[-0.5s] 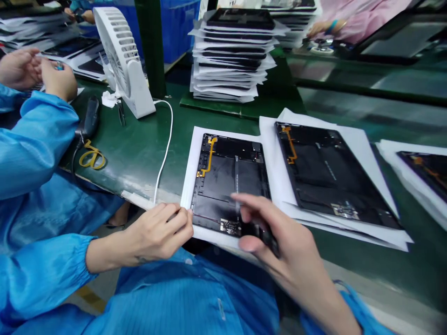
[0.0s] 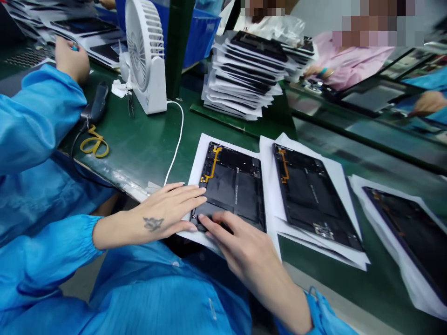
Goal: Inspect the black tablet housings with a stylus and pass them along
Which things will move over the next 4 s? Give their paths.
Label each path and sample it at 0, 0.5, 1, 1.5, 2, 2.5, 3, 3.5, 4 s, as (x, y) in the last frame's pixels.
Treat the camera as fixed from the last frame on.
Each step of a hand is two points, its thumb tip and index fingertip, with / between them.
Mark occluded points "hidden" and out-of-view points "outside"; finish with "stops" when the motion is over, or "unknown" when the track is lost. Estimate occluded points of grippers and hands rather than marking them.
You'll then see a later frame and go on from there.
black stylus: hidden hidden hidden hidden (313, 270) (233, 284) (260, 280) (237, 233) (270, 259)
left hand: (194, 226)/(210, 201) (197, 225)/(207, 204) (199, 224)/(208, 203) (197, 222)/(209, 199) (177, 214)/(193, 207) (184, 223)/(192, 218) (189, 226)/(203, 219) (189, 231)/(205, 219) (188, 227)/(203, 221)
right hand: (215, 231)/(201, 219) (217, 227)/(197, 215) (209, 224)/(195, 218) (201, 222)/(197, 224) (269, 229)/(263, 204) (211, 242)/(204, 234) (225, 242)/(219, 238) (211, 220)/(204, 222) (235, 235)/(227, 237)

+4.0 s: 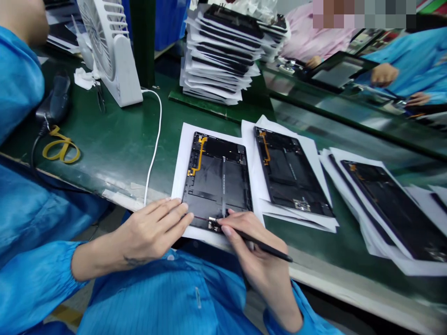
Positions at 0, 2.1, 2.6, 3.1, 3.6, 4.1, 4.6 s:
black stylus: (257, 243) hidden hidden hidden hidden hidden (265, 279)
black tablet housing on white sheet: (219, 181) outside (236, 8) stops
black tablet housing on white sheet: (290, 170) (290, 170) (290, 170) (290, 170) (298, 169) (282, 173) (220, 184)
left hand: (176, 225)/(192, 215) outside (269, 132)/(287, 135) (261, 186)/(248, 187) (276, 167)/(252, 173) (293, 171)/(263, 168) (188, 179)/(189, 165)

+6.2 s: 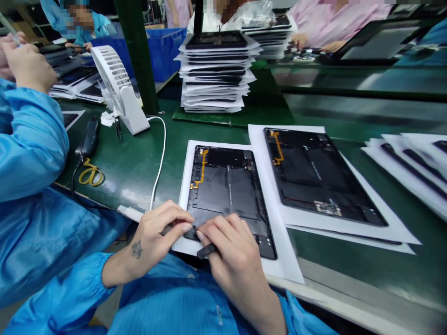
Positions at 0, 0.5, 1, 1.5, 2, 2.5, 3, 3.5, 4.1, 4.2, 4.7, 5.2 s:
black stylus: (207, 250) (206, 251) (201, 265) (196, 265) (214, 252) (224, 235) hidden hidden hidden hidden hidden hidden
left hand: (188, 222)/(193, 222) (191, 223)/(194, 228) (183, 228)/(187, 229) (170, 233)/(185, 224) (177, 240)/(186, 230) (182, 231)/(193, 214) (187, 233)/(194, 210) (188, 230)/(194, 210) (188, 237)/(194, 211) (188, 236)/(195, 211) (187, 234)/(194, 212) (185, 231)/(194, 213)
right hand: (209, 233)/(200, 242) (208, 231)/(199, 241) (202, 242)/(191, 229) (200, 242)/(188, 227) (199, 265)/(193, 214) (220, 240)/(194, 227) (211, 237)/(191, 228) (200, 236)/(193, 233) (210, 235)/(193, 229) (208, 237)/(190, 231) (194, 236)/(195, 241) (189, 235)/(196, 240)

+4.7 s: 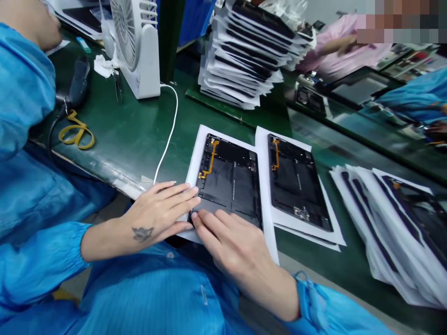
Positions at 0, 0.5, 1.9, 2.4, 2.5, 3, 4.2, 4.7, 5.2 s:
black stylus: hidden hidden (232, 290) (265, 260) (248, 239) (238, 240) (259, 279) (286, 279) (305, 291)
left hand: (190, 219)/(199, 199) (189, 217)/(200, 200) (177, 223)/(196, 218) (191, 230)/(204, 219) (193, 231)/(205, 219) (193, 231)/(203, 217) (207, 229)/(213, 221) (188, 200)/(211, 195) (198, 202)/(218, 197)
right hand: (203, 224)/(197, 227) (198, 223)/(198, 226) (215, 246)/(210, 236) (229, 241)/(223, 237) (221, 228)/(213, 227) (213, 226)/(204, 226) (234, 250)/(222, 243) (247, 247)/(242, 246) (275, 268)/(257, 237)

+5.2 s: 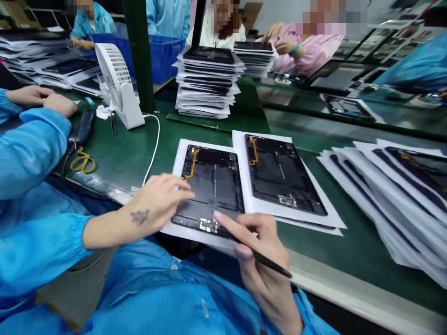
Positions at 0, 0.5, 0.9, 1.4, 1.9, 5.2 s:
black stylus: (256, 254) (227, 237) (232, 239) (234, 247) (230, 262) (224, 235)
left hand: (175, 199)/(192, 194) (180, 222)/(190, 219) (180, 222)/(191, 219) (181, 221)/(189, 221) (185, 222)/(194, 218) (230, 89)/(237, 89)
right hand: (234, 240)/(217, 216) (207, 223)/(197, 224) (209, 225)/(199, 225) (213, 230)/(202, 227) (210, 239)/(197, 232) (235, 226)/(220, 228)

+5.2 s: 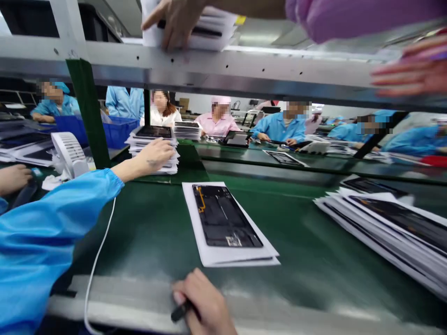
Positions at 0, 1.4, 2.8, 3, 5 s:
black stylus: (182, 311) hidden outside outside (132, 323)
black tablet housing on white sheet: (223, 214) (221, 221) (166, 250) stops
left hand: (169, 159)/(174, 159) (186, 235)/(181, 242) (123, 269)/(133, 267) (125, 289)/(134, 290) (129, 297)/(128, 295)
right hand: (191, 293)/(177, 302) (223, 254)/(216, 260) (158, 329)/(139, 319) (148, 330)/(131, 314) (142, 302)/(133, 309)

